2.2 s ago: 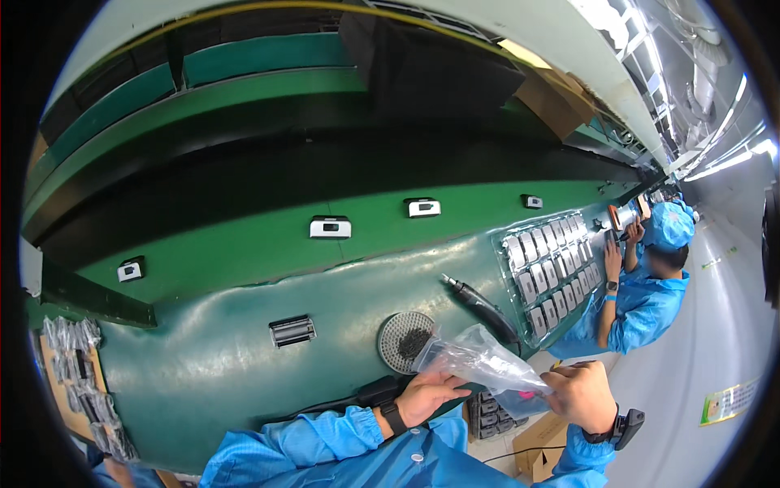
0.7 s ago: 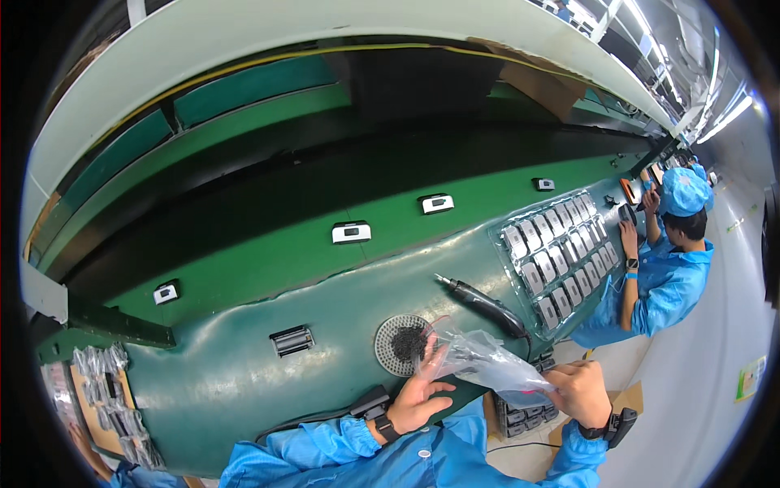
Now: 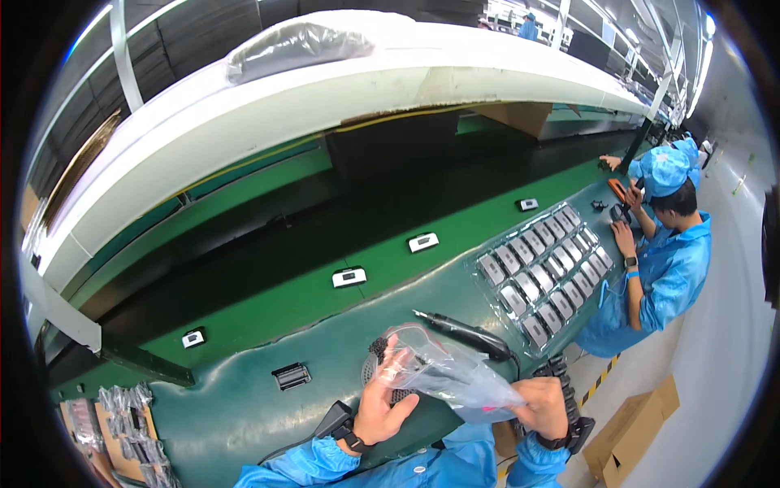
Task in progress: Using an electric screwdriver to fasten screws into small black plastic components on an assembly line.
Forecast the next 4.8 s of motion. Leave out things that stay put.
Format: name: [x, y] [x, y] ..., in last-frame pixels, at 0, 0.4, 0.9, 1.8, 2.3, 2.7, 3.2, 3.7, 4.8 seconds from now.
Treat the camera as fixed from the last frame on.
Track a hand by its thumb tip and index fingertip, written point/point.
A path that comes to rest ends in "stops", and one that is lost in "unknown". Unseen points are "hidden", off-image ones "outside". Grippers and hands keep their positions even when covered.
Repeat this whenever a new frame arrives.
clear plastic bag of screws: [453, 376] [436, 365] [458, 356] [483, 364] [497, 358] [511, 401] [546, 395] outside [441, 26]
left hand: [416, 397]/[406, 350] [410, 385]/[402, 336] [451, 376]/[448, 334] [475, 383]/[472, 349] [497, 349]/[499, 324] [548, 385]/[552, 365] [459, 436]/[455, 407] [470, 422]/[477, 398] [439, 434]/[448, 423]
right hand: [502, 406]/[508, 396] [482, 399]/[486, 392] [474, 397]/[476, 388] [478, 402]/[506, 351] [482, 401]/[501, 350] [446, 405]/[481, 353] [523, 370]/[522, 373] outside [450, 294]/[458, 263]

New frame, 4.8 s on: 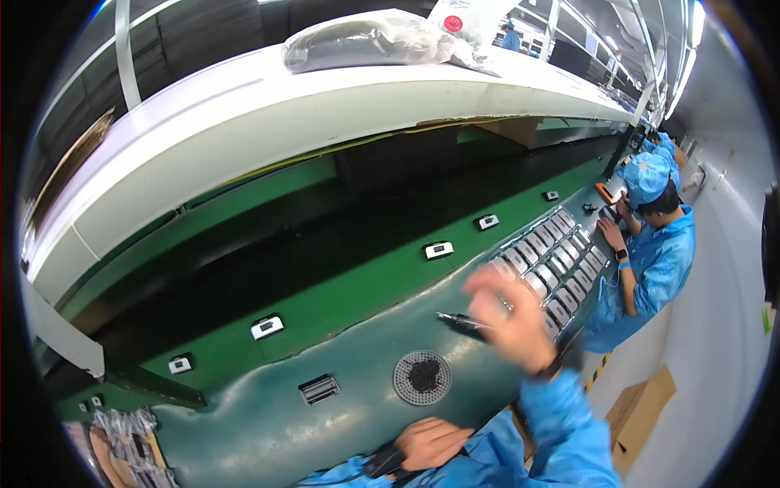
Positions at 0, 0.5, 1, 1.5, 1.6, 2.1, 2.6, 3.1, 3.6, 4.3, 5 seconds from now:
round perforated screw tray: [422, 377] [414, 392] [418, 390] [427, 385] [415, 391] [421, 384] [417, 386] [411, 391] [410, 391] [409, 397] [423, 380]
left hand: [460, 441]/[468, 430] [373, 414]/[372, 401] [379, 416]/[379, 402] [383, 419]/[383, 403] [382, 419]/[382, 403] [386, 422]/[387, 407] [386, 425]/[386, 409] [382, 428]/[383, 412] stops
right hand: [472, 302]/[478, 270] [410, 418]/[427, 352] [424, 414]/[432, 351] [432, 412]/[434, 351] [430, 414]/[431, 353] [428, 412]/[428, 355] [424, 413]/[426, 352] [419, 414]/[421, 357] [417, 416]/[420, 358] [419, 427]/[416, 364] [420, 417]/[441, 349]

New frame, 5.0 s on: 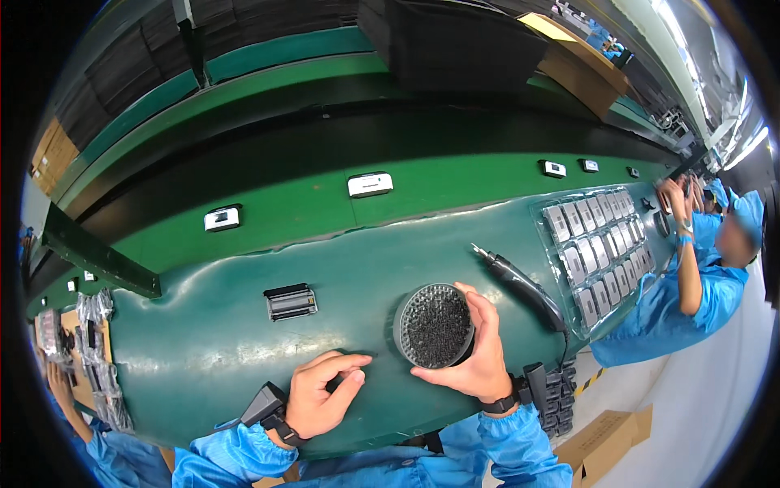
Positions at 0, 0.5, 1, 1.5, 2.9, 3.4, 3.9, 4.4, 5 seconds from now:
left hand: [359, 374]/[365, 359] [356, 375]/[362, 360] [354, 375]/[360, 360] [353, 374]/[359, 360] [443, 364]/[424, 307] [448, 356]/[439, 308] [442, 377]/[462, 342] [373, 380]/[392, 362] [367, 367]/[376, 343]
right hand: [414, 371]/[467, 291] [411, 370]/[468, 299] [406, 381]/[452, 309] [405, 378]/[451, 310] [442, 357]/[438, 317] [470, 323]/[466, 290] [489, 318]/[500, 290] [470, 316]/[473, 314] [532, 333]/[534, 329]

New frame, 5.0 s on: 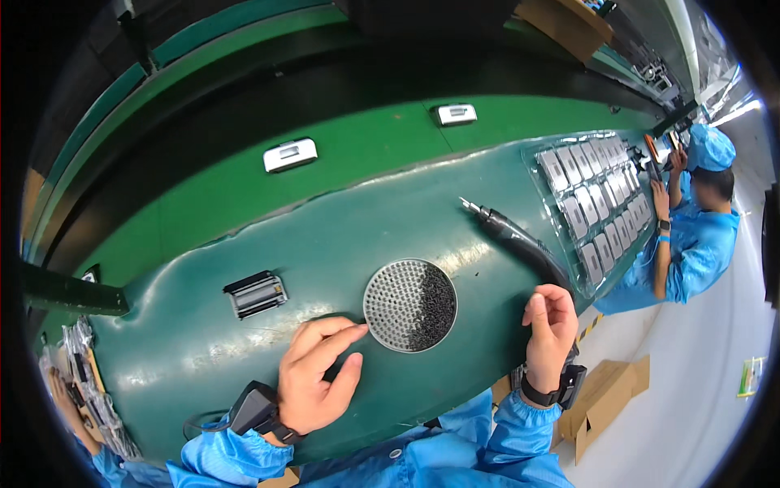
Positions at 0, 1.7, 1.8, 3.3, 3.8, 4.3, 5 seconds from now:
black electric screwdriver: [522, 244] [601, 368] [603, 370] [545, 314] [544, 310] [553, 332] [572, 332]
black plastic component: [256, 294] [256, 294] [256, 294] [252, 271] [250, 260] [292, 336] [343, 347]
left hand: [354, 357]/[360, 329] [392, 454]/[417, 440] [375, 451]/[395, 438] [250, 307]/[243, 277] [253, 299]/[248, 268] [293, 366]/[293, 349] [388, 395]/[375, 360]
right hand: [535, 296]/[536, 291] [630, 378]/[625, 353] [633, 379]/[630, 349] [576, 279]/[559, 281] [581, 273]/[562, 276] [605, 319]/[577, 299] [648, 307]/[614, 292]

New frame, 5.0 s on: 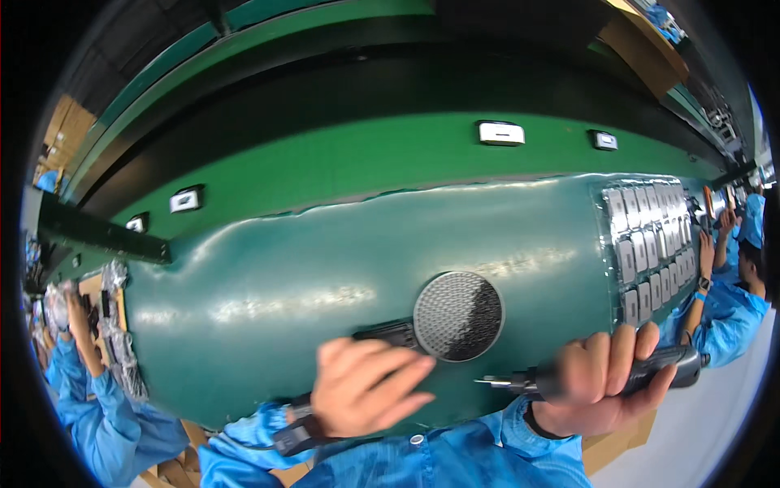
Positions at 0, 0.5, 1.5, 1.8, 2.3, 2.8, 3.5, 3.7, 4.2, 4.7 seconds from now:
black electric screwdriver: [603, 376] [542, 392] [515, 428] [471, 417] [442, 401] [431, 400] [543, 404] [522, 393] [503, 390] [512, 387]
black plastic component: [385, 335] [385, 335] [385, 335] [385, 343] [390, 360] [385, 363] [383, 365] [388, 363] [392, 357] [393, 358]
left hand: [417, 395]/[415, 360] [410, 404]/[415, 391] [417, 413]/[415, 376] [389, 374]/[390, 331] [390, 386]/[402, 353] [387, 388]/[400, 353] [373, 391]/[366, 341] [376, 389]/[374, 351] [382, 387]/[377, 345] [377, 383]/[378, 345]
right hand: [672, 368]/[647, 346] [594, 403]/[544, 372] [566, 475]/[551, 425] [487, 472]/[487, 426] [438, 454]/[460, 430] [422, 440]/[448, 418] outside/[567, 397] [555, 471]/[526, 373] [538, 474]/[504, 370] [551, 470]/[510, 364]

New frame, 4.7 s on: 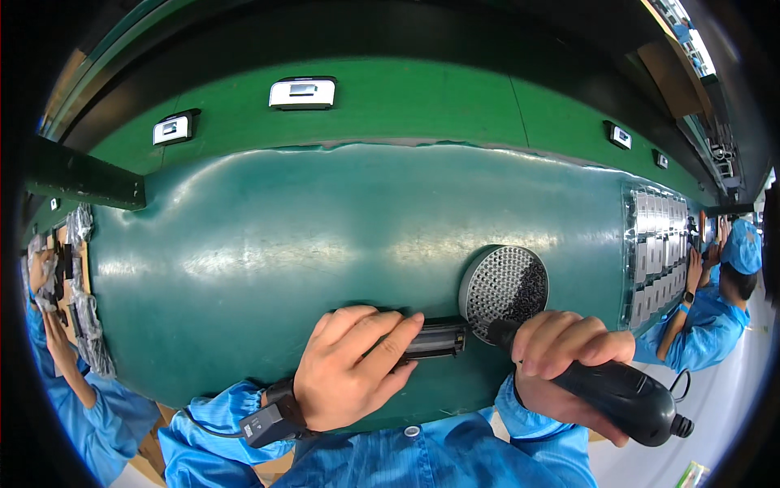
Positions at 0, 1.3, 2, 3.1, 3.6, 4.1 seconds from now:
black electric screwdriver: [587, 377] [497, 422] [599, 372] [512, 419] [493, 438] [644, 352]
black plastic component: [429, 338] [430, 337] [425, 344] [427, 335] [431, 336] [366, 172]
left hand: [402, 365]/[415, 323] [407, 372]/[427, 329] [402, 366]/[410, 331] [407, 371]/[423, 325] [407, 369]/[425, 322] [360, 208]/[348, 151]
right hand: [615, 454]/[594, 354] [474, 446]/[497, 419] [637, 439]/[615, 357] outside/[518, 413] [454, 449]/[466, 425] [678, 406]/[653, 328]

